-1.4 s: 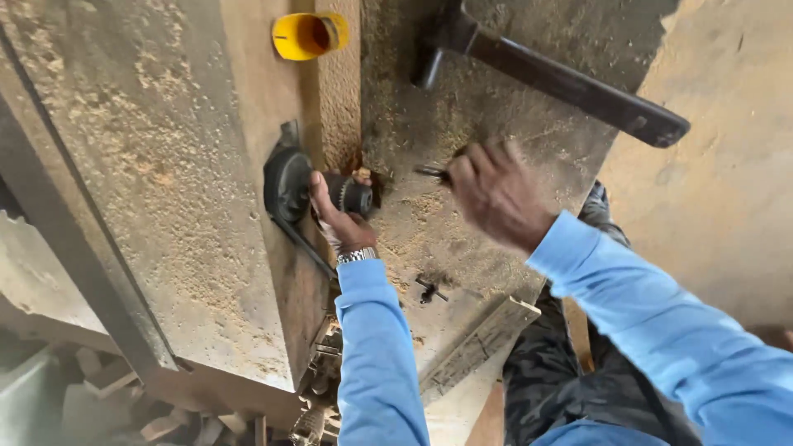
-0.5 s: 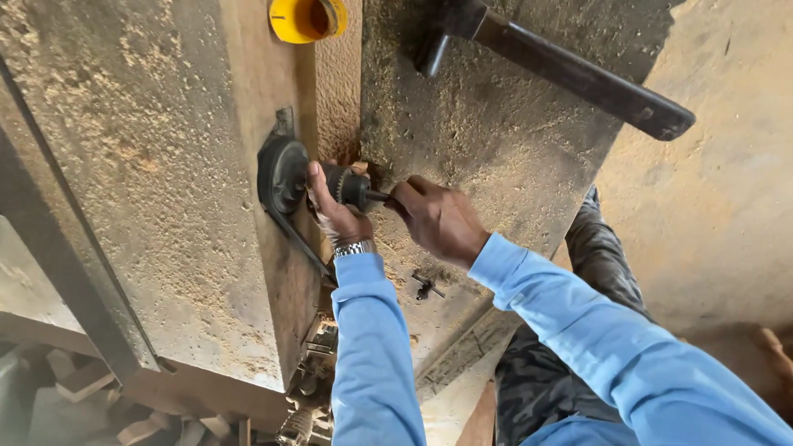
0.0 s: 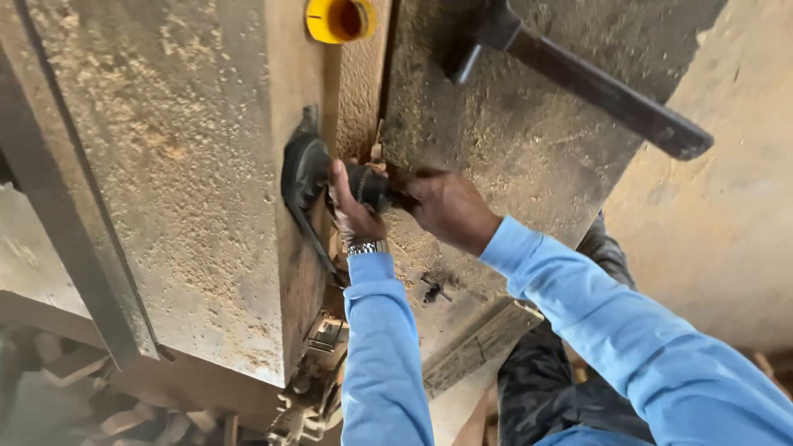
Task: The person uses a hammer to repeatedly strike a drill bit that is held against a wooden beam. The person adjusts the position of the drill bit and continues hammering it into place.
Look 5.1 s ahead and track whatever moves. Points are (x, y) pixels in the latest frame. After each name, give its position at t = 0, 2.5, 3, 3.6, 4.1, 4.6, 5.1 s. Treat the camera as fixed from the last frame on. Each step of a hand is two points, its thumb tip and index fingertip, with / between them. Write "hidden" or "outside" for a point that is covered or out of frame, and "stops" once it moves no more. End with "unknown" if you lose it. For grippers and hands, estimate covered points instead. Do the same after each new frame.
dark metal drill chuck: (368, 187) (394, 170) (380, 187) (382, 179) (378, 177) (399, 188) (402, 171)
left hand: (340, 159)/(356, 156) (401, 148)/(395, 127) (363, 162)/(369, 150) (359, 164)/(362, 159) (350, 180)/(349, 155) (368, 172)/(368, 157) (378, 150)/(378, 145)
right hand: (400, 197)/(399, 185) (364, 210)/(383, 206) (372, 196)/(378, 184) (388, 175)/(399, 162) (399, 195)/(412, 165) (407, 198)/(420, 184) (416, 199)/(430, 179)

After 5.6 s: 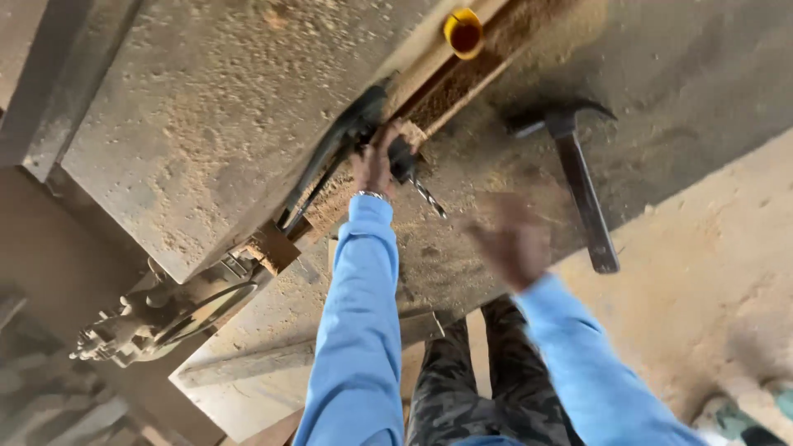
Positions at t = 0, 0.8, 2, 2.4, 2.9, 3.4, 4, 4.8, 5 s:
dark metal drill chuck: (401, 160) (402, 157) (398, 159) (397, 161) (397, 168) (401, 162) (397, 166) (407, 181) (407, 183)
left hand: (398, 121)/(392, 124) (404, 115)/(383, 121) (402, 127)/(390, 120) (391, 138)/(387, 121) (404, 139)/(382, 144) (407, 143)/(409, 139) (391, 142)/(384, 127) (401, 149)/(395, 149) (406, 149)/(398, 144)
right hand: (469, 211)/(482, 209) (428, 201)/(436, 203) (430, 208)/(435, 209) (390, 193)/(413, 176) (388, 183)/(394, 174) (390, 184)/(403, 175) (410, 201)/(412, 209) (415, 216)/(428, 205) (417, 199)/(415, 207)

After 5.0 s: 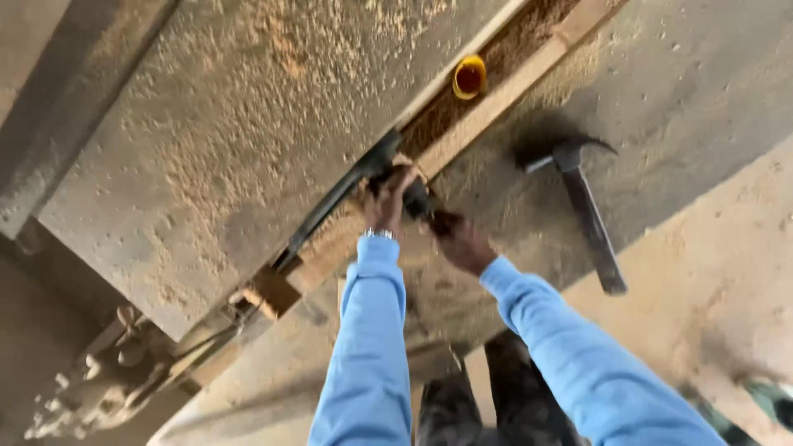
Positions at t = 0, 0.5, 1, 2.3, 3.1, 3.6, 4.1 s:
claw hammer: (582, 204) (582, 204) (582, 204) (481, 256) (504, 240) (473, 249) (473, 249)
small black chuck key: (395, 293) (395, 293) (395, 293) (395, 293) (395, 293) (418, 229) (447, 151)
dark metal drill chuck: (416, 198) (411, 186) (398, 192) (407, 196) (376, 183) stops
left hand: (414, 165)/(403, 161) (415, 159)/(403, 157) (402, 158)/(382, 152) (413, 165)/(402, 165) (387, 304)/(375, 302) (397, 327)/(393, 325) (368, 264)/(371, 254)
right hand: (432, 215)/(428, 223) (427, 224)/(425, 222) (547, 200)/(583, 188) (476, 242)/(474, 211) (503, 236)/(507, 233) (382, 329)/(382, 319) (425, 174)/(417, 163)

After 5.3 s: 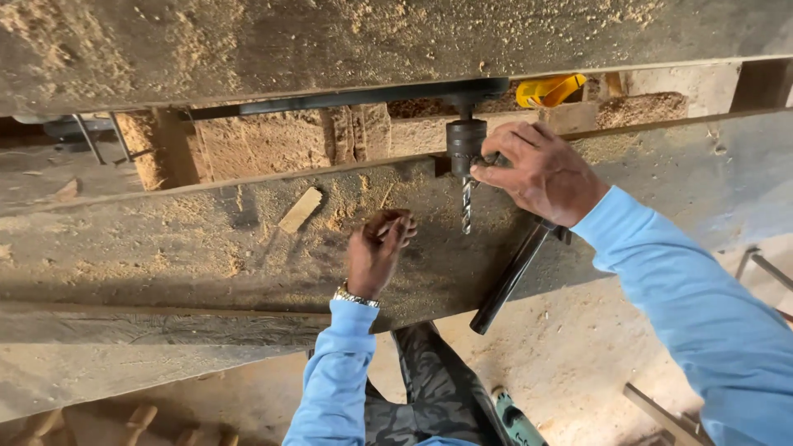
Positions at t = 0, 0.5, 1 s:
left hand: (406, 220)/(409, 216) (454, 221)/(456, 211) (472, 222)/(470, 213)
right hand: (488, 173)/(484, 172) (480, 181)/(476, 167) (468, 186)/(474, 164)

